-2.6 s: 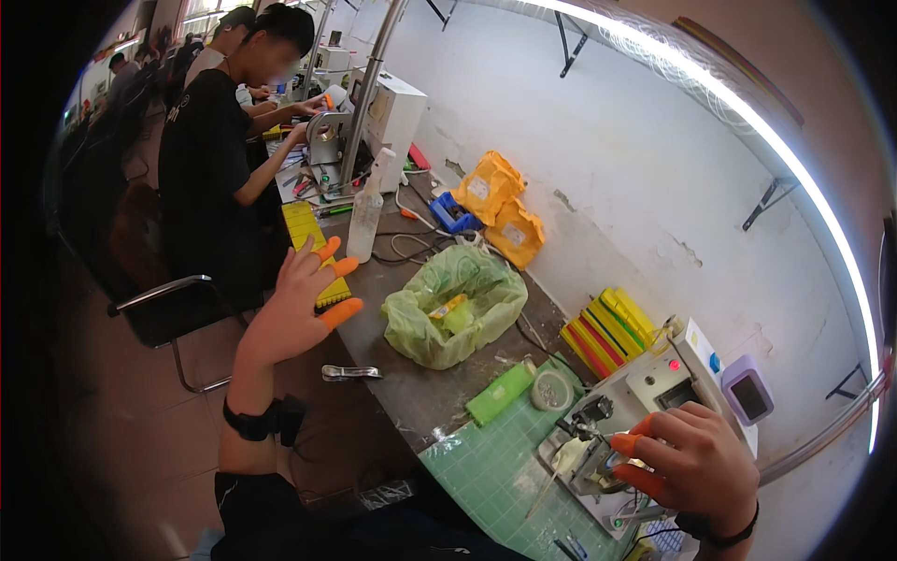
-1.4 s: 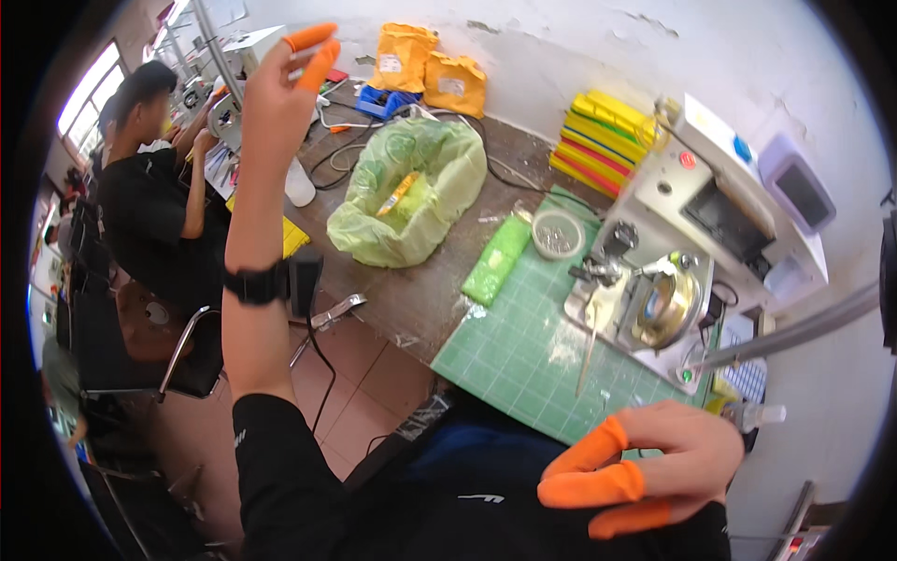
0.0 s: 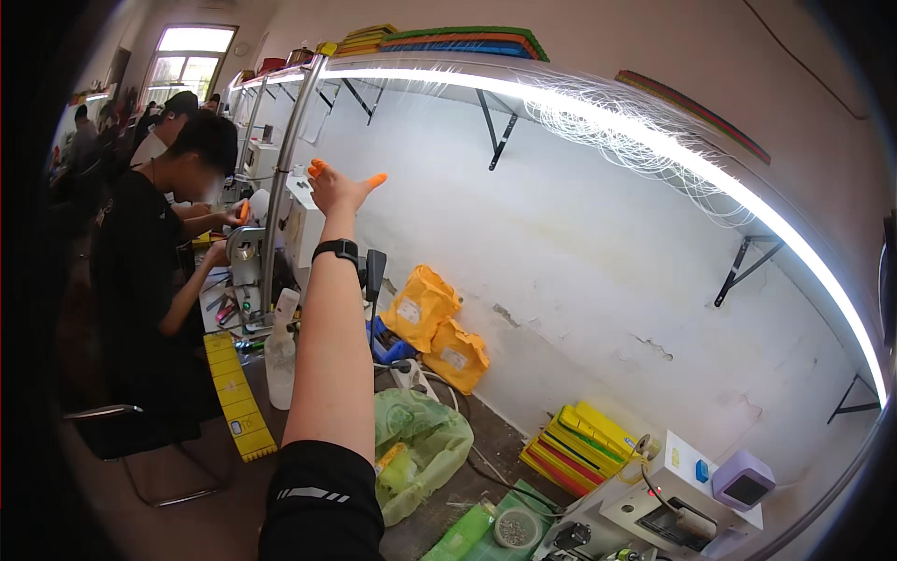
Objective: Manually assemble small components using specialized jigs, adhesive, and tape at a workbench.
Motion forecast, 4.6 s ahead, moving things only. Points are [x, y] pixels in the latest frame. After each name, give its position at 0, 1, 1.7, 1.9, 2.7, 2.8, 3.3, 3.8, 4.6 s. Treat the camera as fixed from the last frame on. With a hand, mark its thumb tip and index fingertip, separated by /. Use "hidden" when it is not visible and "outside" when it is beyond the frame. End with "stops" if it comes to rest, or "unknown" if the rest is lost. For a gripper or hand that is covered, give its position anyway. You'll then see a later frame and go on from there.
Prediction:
left hand: [376, 178]/[315, 166] [386, 258]/[387, 272] [290, 266]/[338, 292] [309, 304]/[330, 319] [346, 152]/[344, 174] [358, 135]/[353, 162] [351, 297]/[317, 289] [329, 352]/[291, 323] outside

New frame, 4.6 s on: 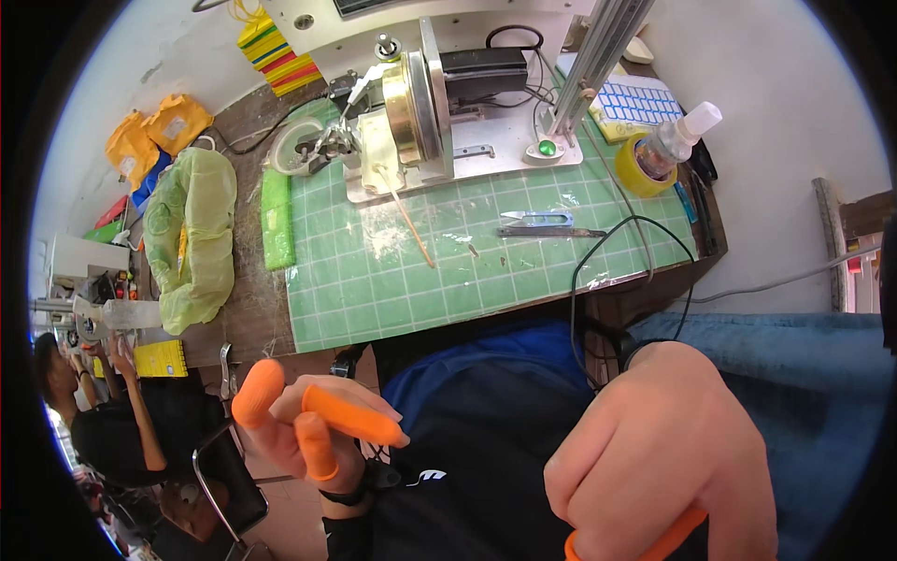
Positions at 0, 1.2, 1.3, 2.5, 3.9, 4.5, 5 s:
clear tape strip with green fibers: [278, 217] [278, 217] [278, 217] [256, 221] [265, 299] [276, 421] [310, 385]
left hand: [293, 437]/[263, 352] [179, 452]/[232, 467] [180, 448]/[231, 461] [164, 433]/[145, 414] [262, 346]/[261, 334] [249, 415]/[221, 398] [285, 371]/[270, 346]
right hand: [609, 543]/[628, 534] [308, 398]/[280, 382] [309, 399]/[292, 389] [289, 259]/[270, 256] [410, 337]/[383, 310] [317, 422]/[286, 399] [297, 360]/[281, 346]

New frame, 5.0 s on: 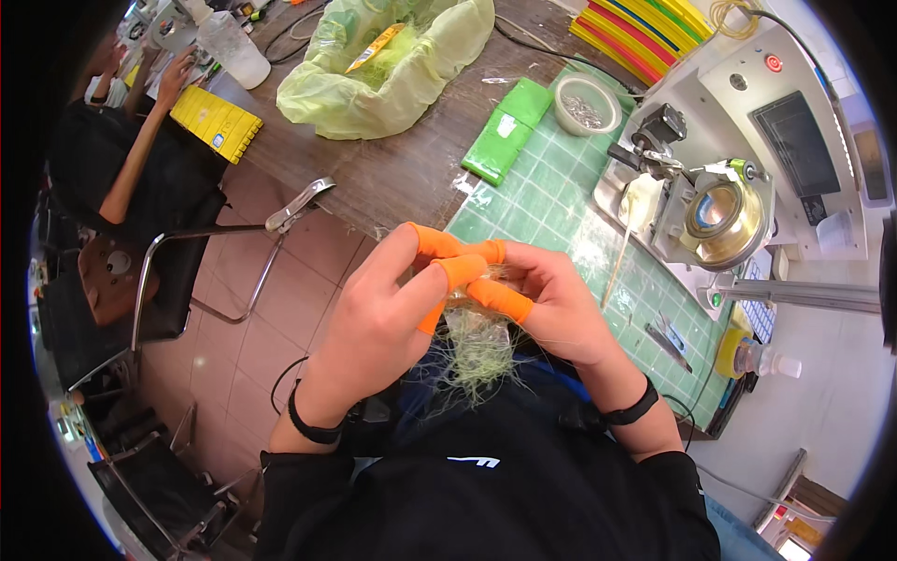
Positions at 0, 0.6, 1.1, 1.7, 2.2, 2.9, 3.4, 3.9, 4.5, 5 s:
clear tape strip with green fibers: [474, 334] [484, 285] [477, 261] [474, 278] [471, 271] [534, 281] hidden hidden [390, 53] [390, 53]
left hand: [438, 289]/[470, 262] [474, 259]/[477, 223] [449, 287]/[445, 206] [420, 213]/[447, 178] [475, 268]/[476, 236] [515, 294]/[526, 265] outside [369, 60]/[375, 60] outside [166, 45]/[195, 6]
right hand: [475, 296]/[454, 260] [504, 267]/[497, 223] [515, 255]/[523, 220] [522, 276]/[529, 259] [558, 248]/[558, 197] [544, 291]/[545, 264] [588, 366]/[584, 327] [608, 395]/[606, 370] [633, 375]/[635, 349] [682, 538]/[700, 525]

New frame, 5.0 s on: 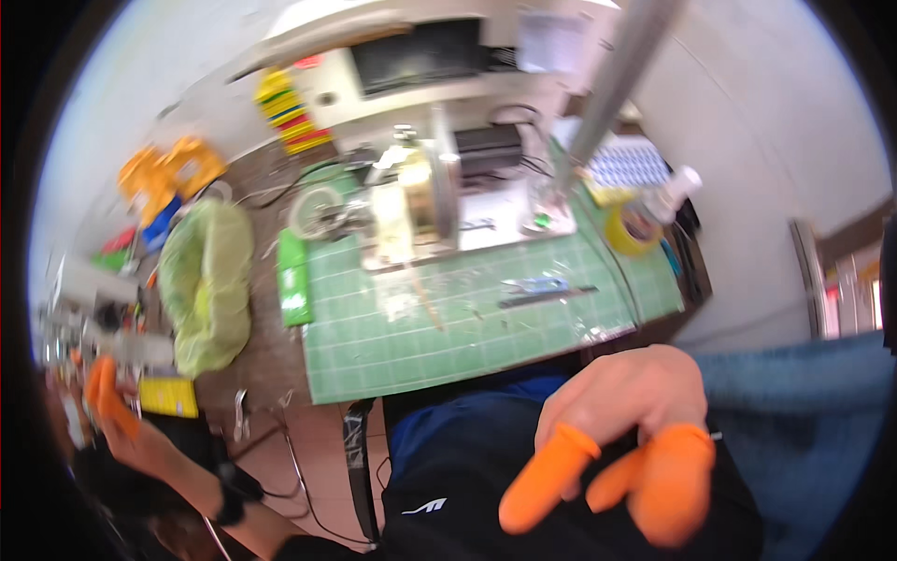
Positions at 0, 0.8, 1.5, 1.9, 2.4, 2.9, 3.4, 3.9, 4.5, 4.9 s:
yellowish packing tape roll: [632, 227] [632, 227] [628, 226] [750, 168] [321, 409] [325, 400] [336, 386] [346, 367] [293, 403] [271, 421]
left hand: [110, 394]/[104, 367] [229, 419]/[209, 367] [246, 395]/[242, 352] [313, 407]/[273, 360] [369, 435]/[343, 423] [379, 424]/[329, 409] [374, 417]/[333, 365] [390, 387]/[343, 348] [338, 450]/[279, 389] [289, 473]/[268, 424]
right hand: [601, 502]/[561, 498] [664, 486]/[622, 440] [620, 234]/[666, 201] [756, 199]/[800, 158] [362, 451]/[310, 301] [335, 387]/[355, 358] [356, 356]/[368, 346] [365, 302]/[376, 320] [448, 220]/[405, 225] [404, 272]/[412, 272]

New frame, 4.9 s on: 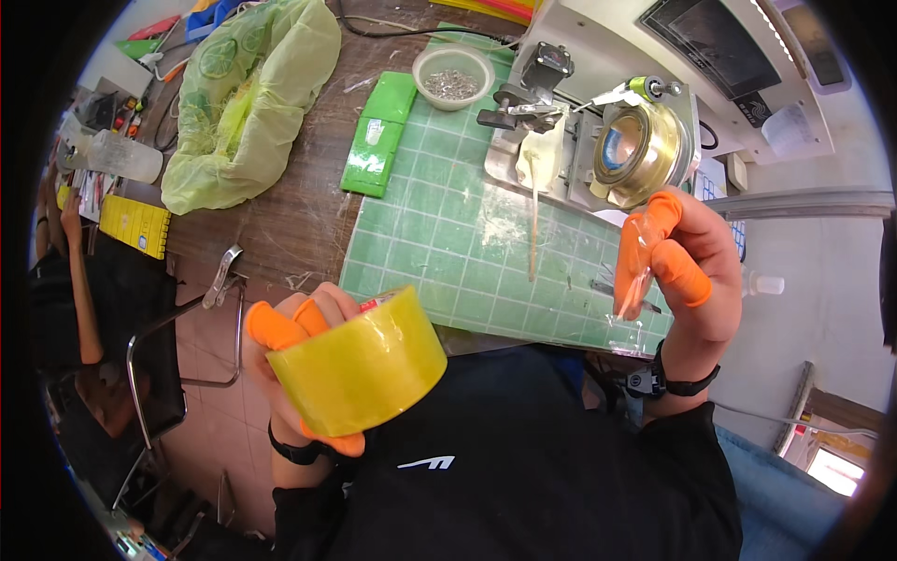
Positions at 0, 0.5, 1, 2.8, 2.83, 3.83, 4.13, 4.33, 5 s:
yellowish packing tape roll: [359, 362] [413, 387] [242, 411] [331, 316] [330, 317] [335, 310] [340, 310] [340, 312] [331, 315]
left hand: [346, 436]/[302, 333] [428, 436]/[404, 330] [242, 439]/[232, 335] [364, 376]/[325, 338] [363, 372]/[328, 336] [360, 336]/[344, 315] [362, 333]/[352, 310] [362, 334]/[352, 311] [352, 336]/[342, 316]
right hand: [652, 248]/[648, 248] [744, 248]/[718, 119] [758, 41]/outside [432, 53]/[444, 47] [431, 53]/[443, 47] [429, 47]/[441, 43] [426, 54]/[440, 49] [435, 63]/[439, 56] [373, 210]/[362, 202]

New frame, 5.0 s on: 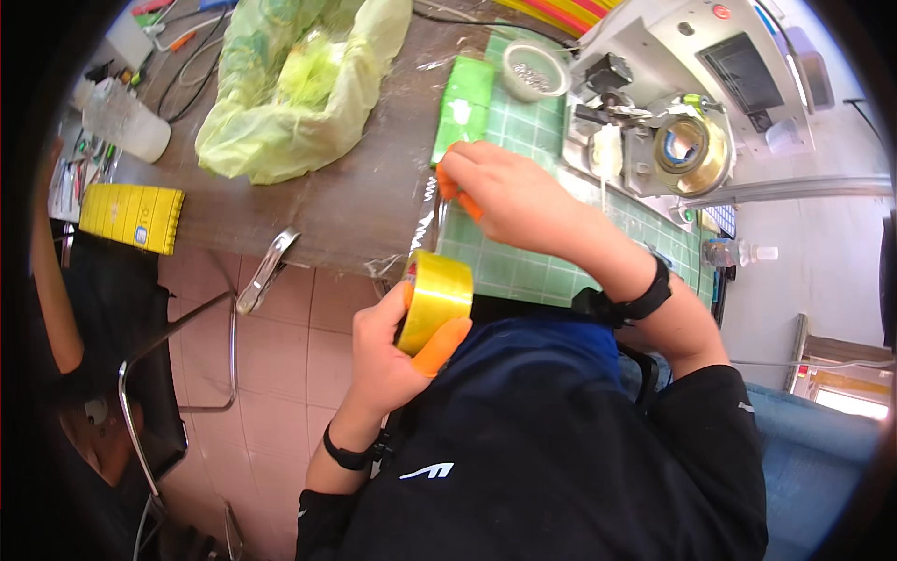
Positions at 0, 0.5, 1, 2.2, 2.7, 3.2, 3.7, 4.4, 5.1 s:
yellowish packing tape roll: [435, 302] [414, 294] [425, 285] [461, 283] [458, 279] [470, 275] [469, 275] [468, 273] [456, 276]
black tweezers: [660, 271] [660, 271] [653, 268] [694, 261] [562, 148] [537, 162] [523, 168] [510, 170] [545, 187]
left hand: [464, 321]/[447, 301] [431, 302]/[397, 261] [442, 277]/[439, 237] [483, 283]/[472, 236] [481, 277]/[463, 235] [499, 274]/[466, 226] [494, 266]/[460, 221] [490, 267]/[458, 225] [482, 272]/[448, 223]
right hand: [466, 190]/[456, 181] [689, 315]/[675, 303] [662, 288]/[666, 277] [684, 277]/[696, 268] [538, 160]/[533, 143] [517, 164]/[514, 148] [512, 179]/[496, 160] [499, 180]/[482, 162] [539, 201]/[524, 185]

